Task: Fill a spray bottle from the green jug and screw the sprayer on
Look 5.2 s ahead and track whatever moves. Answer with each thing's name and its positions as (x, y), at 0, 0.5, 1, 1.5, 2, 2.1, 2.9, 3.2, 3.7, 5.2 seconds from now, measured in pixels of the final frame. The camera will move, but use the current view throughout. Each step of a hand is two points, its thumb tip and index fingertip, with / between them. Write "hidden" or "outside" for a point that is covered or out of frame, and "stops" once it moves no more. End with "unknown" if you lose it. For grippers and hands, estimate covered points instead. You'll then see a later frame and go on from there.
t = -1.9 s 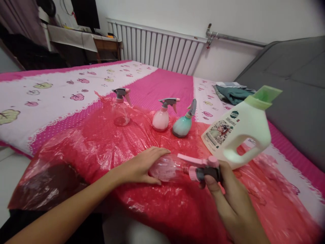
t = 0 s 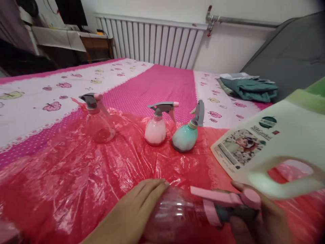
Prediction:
clear pink bottle body: (172, 217) (170, 192) (169, 192) (167, 185) (166, 188) (167, 189) (171, 182) (172, 185) (173, 190) (170, 188)
pink and grey trigger sprayer: hidden (226, 166) (218, 171) (218, 180) (212, 178) (216, 180) (215, 170) (230, 189) (219, 180) (209, 184)
left hand: outside/(169, 183) (169, 228)/(172, 166) (164, 213)/(175, 171) (161, 212)/(168, 165) (160, 212)/(173, 166) (160, 212)/(173, 167) (164, 212)/(170, 165) (163, 211)/(173, 166) (165, 213)/(176, 169) (164, 211)/(175, 166)

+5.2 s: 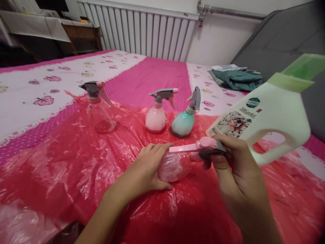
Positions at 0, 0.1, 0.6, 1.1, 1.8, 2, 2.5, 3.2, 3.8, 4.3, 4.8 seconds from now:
pink and grey trigger sprayer: (207, 149) (210, 148) (205, 146) (204, 148) (207, 143) (205, 145) (216, 140) (209, 142) (211, 142) (212, 140) (208, 140)
right hand: (210, 149)/(203, 143) (211, 149)/(204, 140) (207, 147)/(201, 140) (207, 147)/(202, 139) (207, 145)/(202, 139) (208, 145)/(201, 137) (217, 142)/(211, 137) (213, 145)/(207, 141) (206, 144)/(204, 139) (211, 140)/(206, 139) (199, 148)/(201, 131)

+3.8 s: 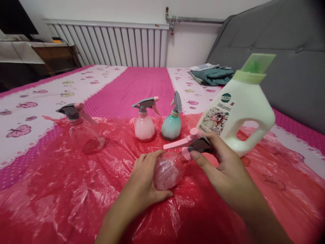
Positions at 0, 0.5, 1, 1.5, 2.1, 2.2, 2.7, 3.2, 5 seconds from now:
right hand: (191, 147)/(189, 143) (194, 143)/(191, 142) (185, 152)/(185, 135) (186, 150)/(190, 139) (194, 150)/(192, 140) (195, 152)/(190, 143) (197, 148)/(191, 137) (197, 146)/(193, 131) unknown

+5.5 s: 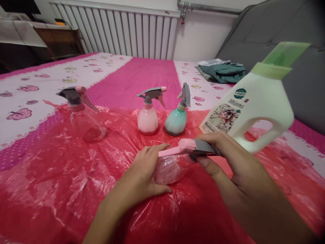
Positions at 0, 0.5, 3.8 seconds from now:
pink and grey trigger sprayer: (194, 148) (246, 160) (219, 132)
left hand: (169, 187)/(169, 148) (171, 184)/(170, 145) (169, 183)/(164, 143)
right hand: (197, 150)/(190, 150) (231, 162)/(225, 152) (213, 140)/(216, 134)

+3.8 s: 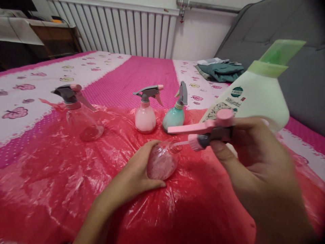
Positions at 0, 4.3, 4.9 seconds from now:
pink and grey trigger sprayer: (214, 130) hidden (186, 139)
left hand: (165, 181)/(161, 142) (168, 183)/(166, 142) (167, 183)/(166, 146)

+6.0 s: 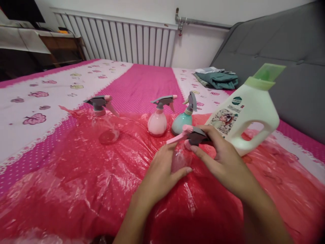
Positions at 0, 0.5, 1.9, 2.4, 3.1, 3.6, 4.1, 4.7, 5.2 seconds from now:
pink and grey trigger sprayer: (193, 136) (189, 141) (198, 142) (206, 144) (208, 142) (207, 138) (207, 138) (208, 136) (221, 135)
left hand: (190, 168)/(183, 139) (187, 170)/(181, 144) (188, 173)/(184, 145) (193, 170)/(191, 143) (194, 174)/(185, 144) (194, 168)/(185, 142) (194, 166)/(187, 143) (195, 167)/(190, 140) (196, 165)/(185, 140)
right hand: (189, 145)/(189, 135) (187, 147)/(186, 138) (197, 149)/(195, 141) (209, 147)/(202, 140) (207, 143)/(202, 133) (207, 139)/(203, 134) (200, 143)/(202, 133) (202, 143)/(215, 123) (210, 140)/(220, 129)

